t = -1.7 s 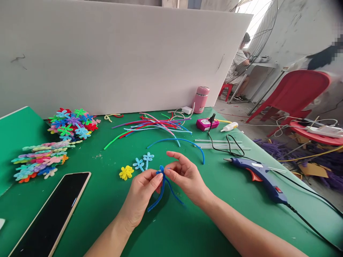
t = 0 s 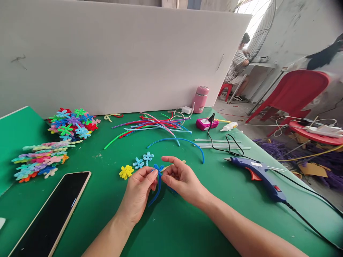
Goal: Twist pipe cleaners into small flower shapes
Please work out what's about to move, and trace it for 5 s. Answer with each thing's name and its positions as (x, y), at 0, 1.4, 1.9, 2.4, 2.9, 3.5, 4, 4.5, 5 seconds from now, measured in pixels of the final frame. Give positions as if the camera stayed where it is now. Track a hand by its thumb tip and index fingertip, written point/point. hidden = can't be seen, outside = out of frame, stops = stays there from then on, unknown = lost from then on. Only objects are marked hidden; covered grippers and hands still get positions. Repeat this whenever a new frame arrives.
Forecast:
left hand: (157, 171)/(157, 177) (160, 171)/(159, 177) (161, 170)/(161, 178) (160, 172)/(161, 179) (161, 171)/(162, 172) (159, 170)/(161, 180) (159, 170)/(158, 177) (161, 171)/(160, 179) (162, 178)/(161, 190)
right hand: (161, 178)/(161, 161) (162, 177)/(162, 160) (163, 171)/(166, 157) (161, 172)/(160, 164) (162, 180)/(157, 168) (162, 178)/(157, 171) (166, 178)/(157, 165) (165, 179)/(152, 172) (165, 177)/(161, 159)

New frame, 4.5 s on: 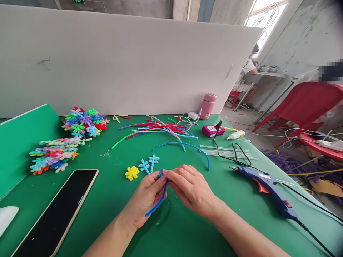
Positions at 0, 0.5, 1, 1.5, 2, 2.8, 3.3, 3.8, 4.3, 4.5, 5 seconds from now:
dark blue pipe cleaner flower: (161, 174) (168, 177) (165, 174) (166, 174) (166, 174) (170, 174) (175, 173) (178, 170) (182, 167) (182, 171) (175, 174)
left hand: (170, 174)/(168, 183) (170, 182)/(168, 194) (169, 177)/(167, 188) (170, 177)/(166, 188) (170, 178)/(169, 188) (165, 182)/(168, 182) (170, 187)/(177, 181) (173, 178)/(169, 188) (174, 180)/(171, 189) (175, 188)/(173, 197) (174, 182)/(172, 193)
right hand: (172, 183)/(161, 174) (173, 181)/(169, 163) (173, 181)/(168, 163) (174, 182)/(168, 164) (170, 177)/(169, 165) (169, 184)/(172, 161) (174, 176)/(176, 161) (178, 174)/(176, 158) (182, 170)/(179, 155) (183, 176)/(177, 156) (176, 179)/(172, 161)

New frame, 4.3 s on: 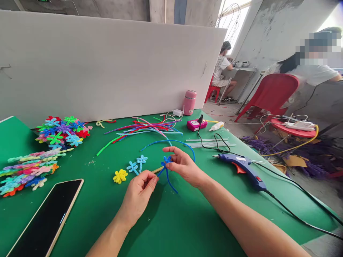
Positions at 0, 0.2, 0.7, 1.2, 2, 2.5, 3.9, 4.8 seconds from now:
dark blue pipe cleaner flower: (166, 163) (166, 166) (159, 170) (157, 174) (151, 169) (150, 167) (164, 163) (153, 165)
left hand: (159, 176)/(158, 185) (161, 183)/(159, 192) (159, 177)/(157, 188) (161, 179)/(162, 188) (154, 173)/(157, 178) (151, 172)/(154, 174) (156, 177)/(159, 185) (155, 174)/(155, 182)
right hand: (166, 165)/(163, 151) (166, 171)/(161, 153) (160, 174)/(156, 158) (158, 173)/(156, 158) (161, 164)/(158, 154) (154, 177)/(152, 161) (160, 165)/(163, 153) (156, 174)/(156, 157)

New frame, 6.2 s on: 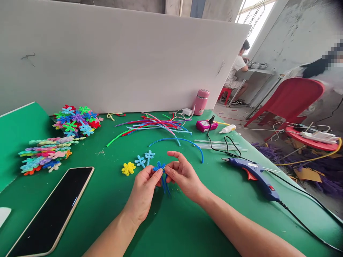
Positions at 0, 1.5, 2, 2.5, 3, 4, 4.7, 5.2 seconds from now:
left hand: (163, 168)/(161, 176) (164, 167)/(161, 175) (162, 167)/(160, 173) (161, 167)/(159, 171) (161, 168)/(158, 176) (161, 168)/(160, 174) (164, 172)/(163, 182) (166, 177)/(166, 187)
right hand: (165, 167)/(167, 156) (164, 169)/(169, 166) (166, 173)/(160, 163) (166, 172)/(160, 164) (169, 169)/(166, 156) (166, 173)/(161, 163) (166, 175)/(165, 160) (168, 175)/(164, 163)

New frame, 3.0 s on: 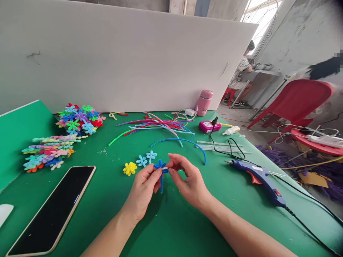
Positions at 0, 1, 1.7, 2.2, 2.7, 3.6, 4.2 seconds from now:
dark blue pipe cleaner flower: (161, 167) (161, 168) (163, 169) (168, 173) (162, 169) (169, 171) (164, 170)
left hand: (163, 169)/(160, 178) (164, 169)/(162, 176) (166, 173)/(164, 183) (168, 179)/(168, 189) (164, 171)/(164, 178) (168, 178)/(168, 188) (166, 171)/(165, 178)
right hand: (172, 170)/(168, 157) (168, 175)/(164, 164) (168, 176)/(167, 161) (170, 177)/(166, 164) (169, 176)/(160, 164) (171, 178)/(166, 167) (170, 171)/(169, 154)

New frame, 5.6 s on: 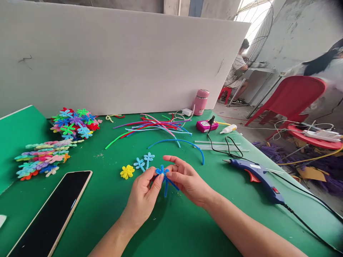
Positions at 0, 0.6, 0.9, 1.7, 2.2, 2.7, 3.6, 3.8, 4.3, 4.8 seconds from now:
dark blue pipe cleaner flower: (162, 172) (158, 170) (155, 174) (156, 177) (157, 178) (153, 175) (159, 177) (158, 177) (152, 173) (156, 174)
left hand: (164, 175)/(161, 187) (159, 171)/(159, 180) (161, 171)/(158, 181) (163, 177)/(160, 184) (164, 175)/(159, 184) (161, 173)/(158, 180) (162, 178)/(163, 187) (163, 178)/(161, 188) (160, 171)/(157, 181) (163, 174)/(160, 187)
right hand: (165, 173)/(164, 159) (165, 179)/(161, 159) (168, 182)/(160, 160) (168, 182)/(161, 162) (165, 183)/(159, 169) (165, 183)/(158, 167) (165, 176)/(162, 163) (165, 177)/(159, 164) (163, 181)/(156, 164) (165, 174)/(163, 161)

